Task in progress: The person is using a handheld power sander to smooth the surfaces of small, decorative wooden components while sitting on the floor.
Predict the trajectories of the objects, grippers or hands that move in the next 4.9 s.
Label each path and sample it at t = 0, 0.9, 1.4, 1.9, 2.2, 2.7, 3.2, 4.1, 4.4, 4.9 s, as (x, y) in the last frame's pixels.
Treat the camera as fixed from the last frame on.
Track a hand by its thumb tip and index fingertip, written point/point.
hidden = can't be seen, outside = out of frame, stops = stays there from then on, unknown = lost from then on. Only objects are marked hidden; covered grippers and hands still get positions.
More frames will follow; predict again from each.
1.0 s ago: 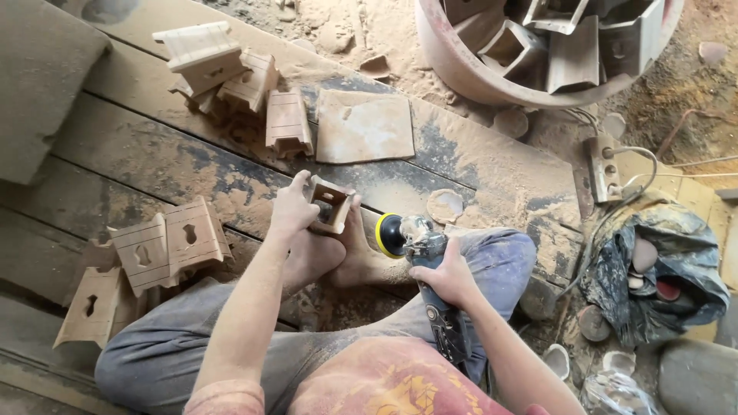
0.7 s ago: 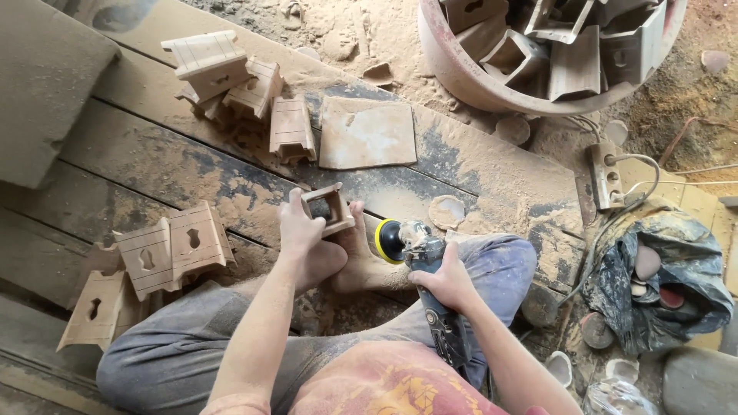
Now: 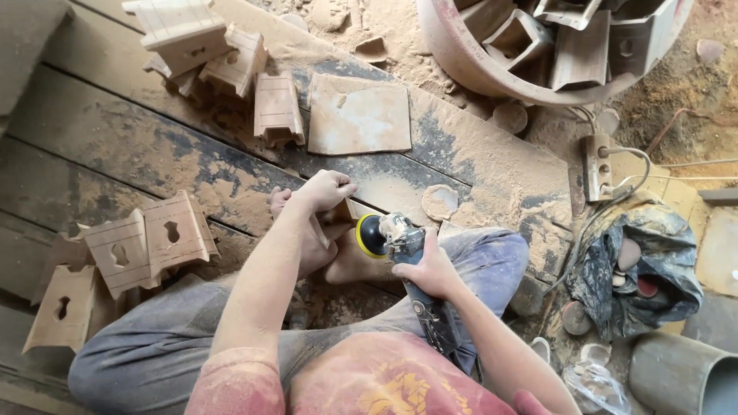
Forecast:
handheld power sander with yellow pad: (412, 263) (404, 263) (401, 257) (410, 259) (405, 259) (421, 264) (401, 275) (403, 270) (397, 272) (396, 273)
left hand: (355, 189)/(350, 197) (353, 191)/(349, 199) (355, 189)/(351, 197) (357, 192)/(351, 199) (355, 193)/(350, 199) (356, 184)/(352, 193) (354, 175)/(351, 184) stops
right hand: (394, 270)/(420, 242) (386, 266)/(412, 239) (383, 259)/(408, 236) (390, 262)/(418, 239) (384, 261)/(411, 239) (399, 270)/(431, 235) (383, 284)/(405, 251) (386, 276)/(408, 243) (380, 280)/(400, 245) (378, 281)/(402, 253)

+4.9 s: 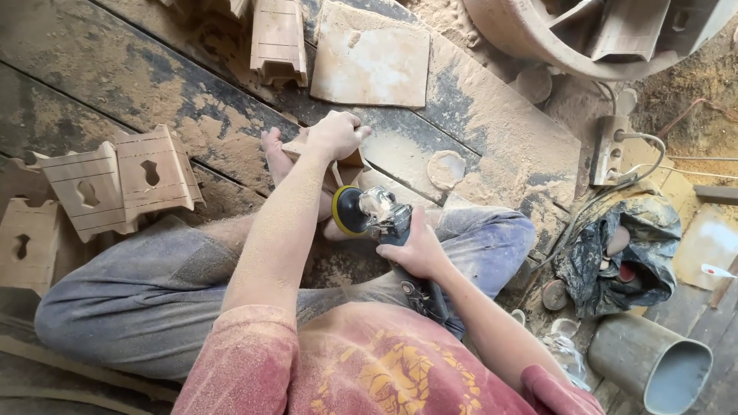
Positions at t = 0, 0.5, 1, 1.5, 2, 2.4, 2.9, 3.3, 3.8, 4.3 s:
handheld power sander with yellow pad: (400, 243) (407, 238) (404, 239) (402, 241) (446, 236) (456, 243) (453, 243) (456, 238) (447, 235) (458, 231)
hollow carved wooden box piece: (332, 164) (334, 164) (332, 164) (333, 167) (337, 184) (339, 186) (329, 181) outside (13, 266) (13, 233)
left hand: (368, 130)/(361, 142) (366, 131)/(362, 141) (370, 130)/(363, 140) (369, 133)/(364, 142) (355, 151)/(333, 135) (323, 216)/(314, 142) (318, 209)/(315, 151) outside (43, 231)/outside (66, 147)/outside
right hand: (381, 250)/(408, 222) (388, 245)/(415, 213) (385, 247)/(412, 217) (382, 247)/(409, 216) (427, 239)/(459, 221) (440, 246)/(470, 221) (437, 249)/(466, 226) (442, 240)/(468, 218) (431, 239)/(460, 218) (445, 234)/(471, 215)

